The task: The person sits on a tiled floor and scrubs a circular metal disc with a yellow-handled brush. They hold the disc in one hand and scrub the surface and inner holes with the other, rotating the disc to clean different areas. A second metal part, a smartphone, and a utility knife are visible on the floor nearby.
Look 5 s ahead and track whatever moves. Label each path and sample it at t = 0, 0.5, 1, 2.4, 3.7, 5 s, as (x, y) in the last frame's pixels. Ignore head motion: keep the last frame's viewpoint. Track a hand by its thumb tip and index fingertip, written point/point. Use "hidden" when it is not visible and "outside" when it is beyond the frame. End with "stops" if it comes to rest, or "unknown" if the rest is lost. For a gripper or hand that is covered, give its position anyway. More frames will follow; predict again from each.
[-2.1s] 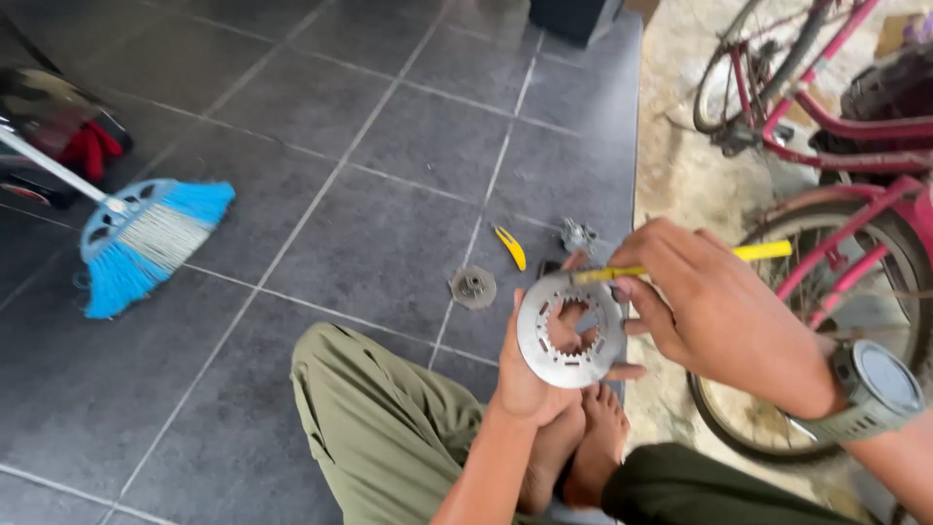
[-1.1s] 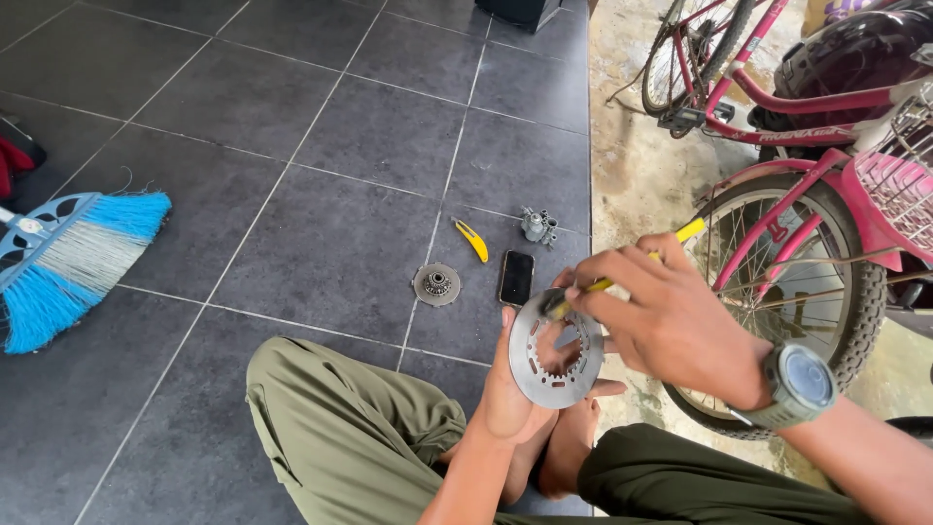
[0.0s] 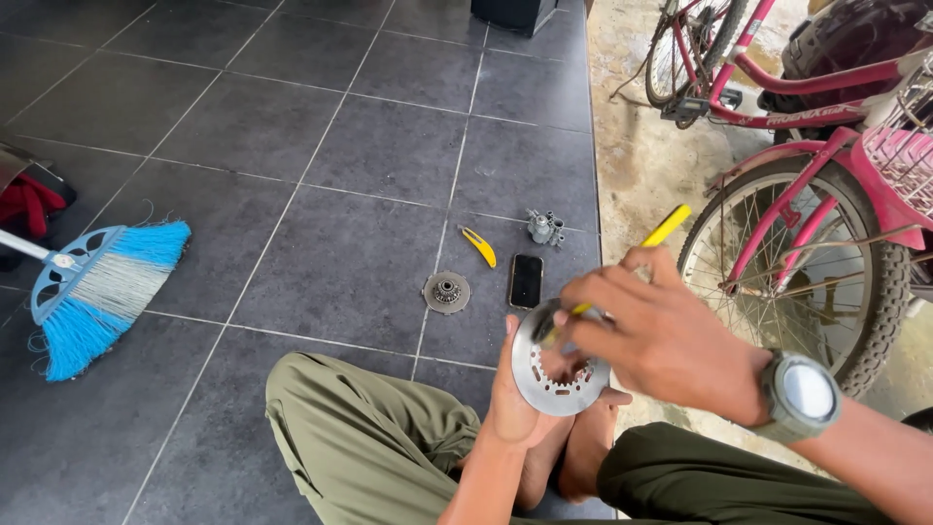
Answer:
silver slotted metal disc: (560, 359) (562, 361) (563, 361) (542, 321) (574, 330) (577, 351)
yellow-handled brush: (614, 273) (593, 279) (602, 281) (638, 293) (643, 286) (629, 283)
left hand: (513, 322)/(580, 320) (522, 322)/(591, 320) (524, 320)/(594, 321) (496, 309)/(510, 268) (547, 323)/(547, 272) (519, 330)/(568, 278)
right hand: (582, 322)/(577, 338) (569, 346)/(561, 362) (574, 342)/(564, 342) (583, 300)/(583, 281) (590, 300)/(598, 256) (581, 329)/(582, 330)

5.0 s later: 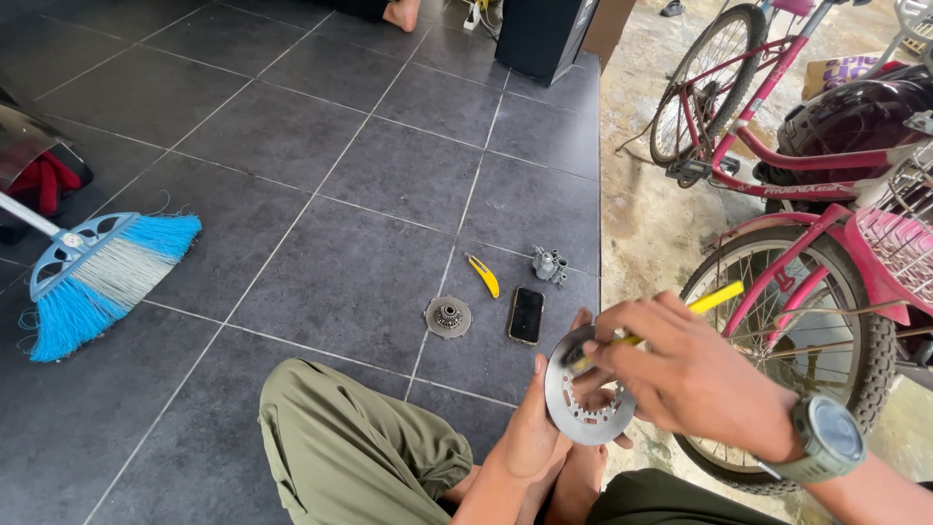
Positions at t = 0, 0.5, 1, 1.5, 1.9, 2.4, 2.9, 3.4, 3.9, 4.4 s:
silver slotted metal disc: (590, 385) (589, 383) (585, 381) (586, 379) (583, 380) (568, 368) (567, 367) (573, 375) stops
yellow-handled brush: (655, 322) (657, 322) (640, 329) (634, 335) (634, 315) (624, 322) (657, 308) (644, 305) (634, 305) (627, 317)
left hand: (538, 358)/(585, 314) (550, 362)/(580, 312) (542, 358)/(575, 309) (547, 354)/(577, 312) (541, 358)/(575, 311) (525, 350)/(561, 305) (519, 348)/(567, 299) (532, 357)/(603, 337) (534, 361)/(594, 331) (531, 354)/(607, 341)
right hand: (606, 362)/(605, 363) (613, 364)/(601, 368) (597, 382)/(602, 364) (605, 366)/(592, 374) (598, 382)/(588, 354) (605, 351)/(586, 350) (615, 334)/(609, 307) (623, 338)/(593, 330) (587, 358)/(573, 343) (579, 365)/(566, 352)

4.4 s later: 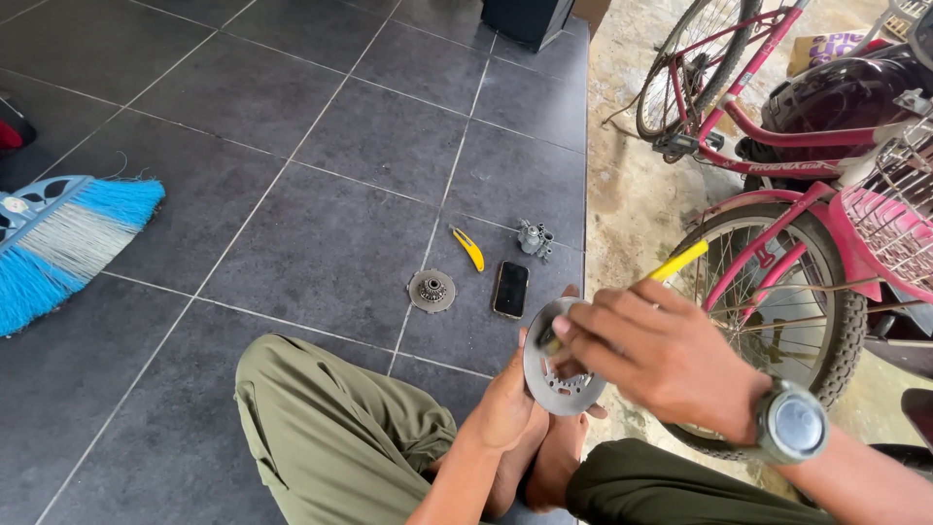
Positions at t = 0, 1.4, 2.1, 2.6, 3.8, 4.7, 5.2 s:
yellow-handled brush: (625, 295) (621, 287) (623, 280) (618, 300) (640, 279) stops
left hand: (523, 332)/(598, 318) (541, 351)/(607, 365) (532, 333)/(583, 297) (510, 322)/(578, 289) (545, 333)/(615, 320) (548, 334)/(603, 308) (543, 335)/(593, 297)
right hand: (574, 344)/(561, 331) (572, 346)/(558, 332) (595, 320)/(567, 311) (579, 340)/(559, 325) (587, 349)/(592, 323) (587, 369)/(599, 315) (589, 361)/(594, 324)

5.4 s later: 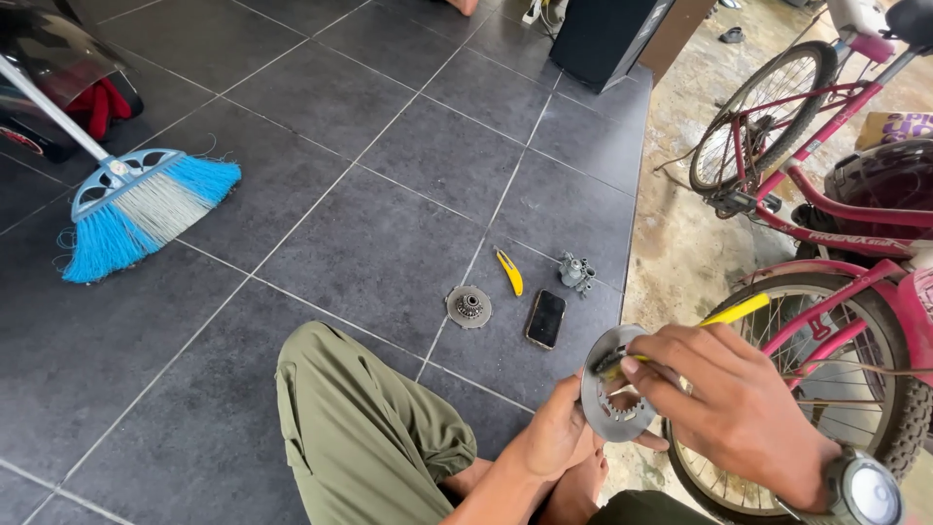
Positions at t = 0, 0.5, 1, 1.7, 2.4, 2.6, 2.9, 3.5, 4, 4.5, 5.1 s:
silver slotted metal disc: (620, 382) (621, 386) (619, 386) (618, 383) (613, 382) (616, 383) (617, 383) (621, 386) (623, 386) (608, 371) (604, 363)
yellow-handled brush: (684, 334) (709, 325) (698, 328) (706, 323) (706, 333) (708, 328) (711, 328) (709, 329) (707, 326) (737, 323) (696, 350)
left hand: (589, 364)/(651, 360) (597, 370)/(647, 349) (589, 371)/(632, 344) (582, 373)/(640, 355) (563, 358)/(641, 338) (563, 361)/(654, 348) (571, 362)/(650, 349) (573, 363)/(649, 351) (579, 367)/(654, 355) (549, 347)/(639, 336) (547, 344)/(624, 349)
right hand: (643, 385)/(641, 370) (645, 399)/(659, 359) (646, 375)/(644, 369) (647, 390)/(659, 353) (654, 379)/(651, 370) (665, 369)/(661, 365) (671, 365)/(663, 363) (656, 362)/(662, 365) (656, 368)/(652, 366) (706, 330)/(687, 331) (654, 350)/(661, 315)

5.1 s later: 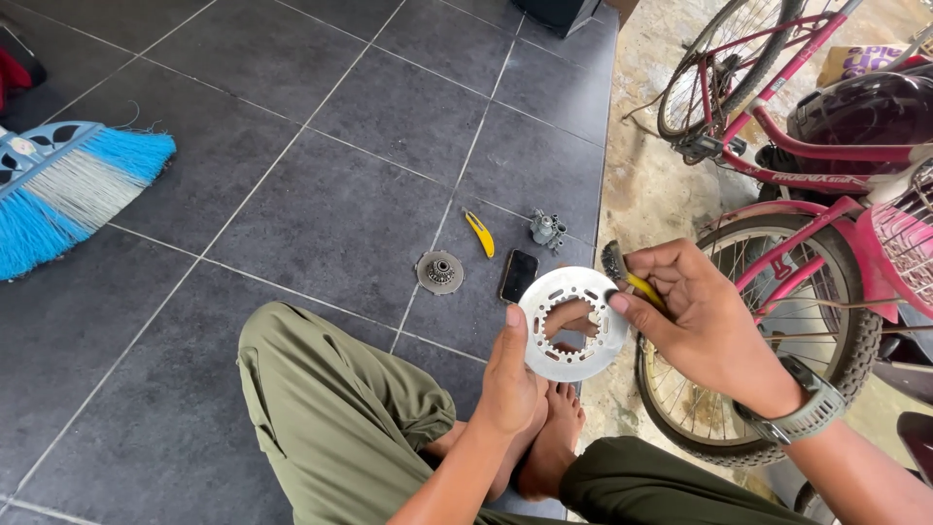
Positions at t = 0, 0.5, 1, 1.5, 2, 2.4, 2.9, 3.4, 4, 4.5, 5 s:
silver slotted metal disc: (571, 324) (586, 336) stops
yellow-handled brush: (663, 303) (669, 304) (657, 312) (682, 305) (675, 307) (687, 291) (670, 299) (695, 279) (671, 294) (683, 296) (665, 305)
left hand: (512, 309)/(591, 308) (519, 307)/(591, 299) (534, 318)/(606, 298) (528, 319)/(603, 295) (533, 327)/(609, 302) (535, 331)/(610, 301) (540, 330)/(613, 309) (533, 330)/(603, 292) (535, 329)/(607, 308) (536, 330)/(613, 311) (539, 328)/(612, 323)
right hand: (622, 306)/(628, 270) (624, 307)/(632, 270) (612, 325)/(599, 322) (626, 302)/(632, 326) (649, 319)/(613, 330) (626, 315)/(632, 322) (618, 340)/(608, 343) (640, 299)/(643, 316) (628, 331)/(623, 350) (636, 326)/(620, 340) (611, 339)/(604, 355)

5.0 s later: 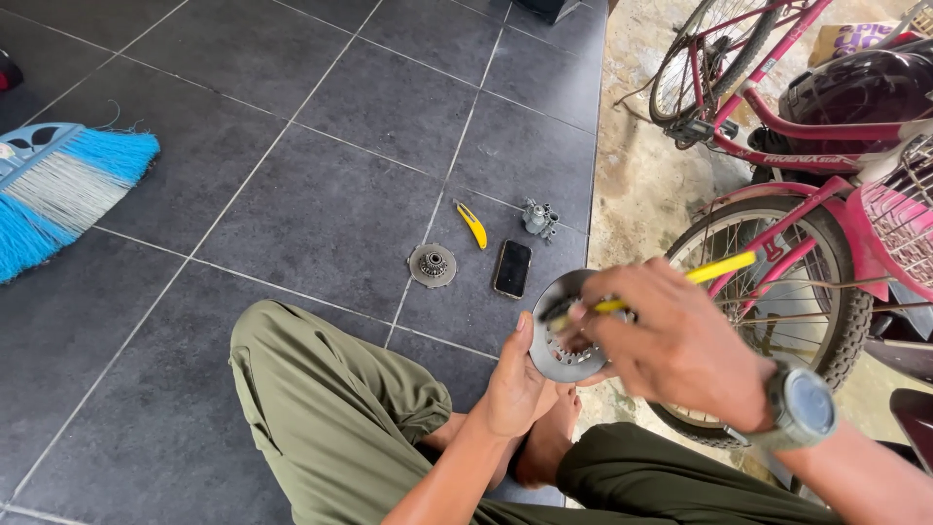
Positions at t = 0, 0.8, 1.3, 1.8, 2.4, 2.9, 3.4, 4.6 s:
yellow-handled brush: (652, 287) (668, 276) (658, 285) (669, 284) (675, 271) (639, 302) (687, 268) (672, 272)
left hand: (528, 314)/(601, 307) (519, 310)/(600, 286) (524, 312)/(596, 350) (531, 315)/(605, 296) (523, 316)/(594, 292) (523, 314)/(601, 320) (523, 315)/(601, 305) (511, 311)/(597, 281)
right hand: (599, 323)/(592, 339) (620, 303)/(611, 320) (605, 318)/(595, 334) (602, 312)/(611, 336) (609, 294)/(620, 317) (577, 342)/(577, 342) (615, 288)/(622, 307) (615, 301)/(598, 311)

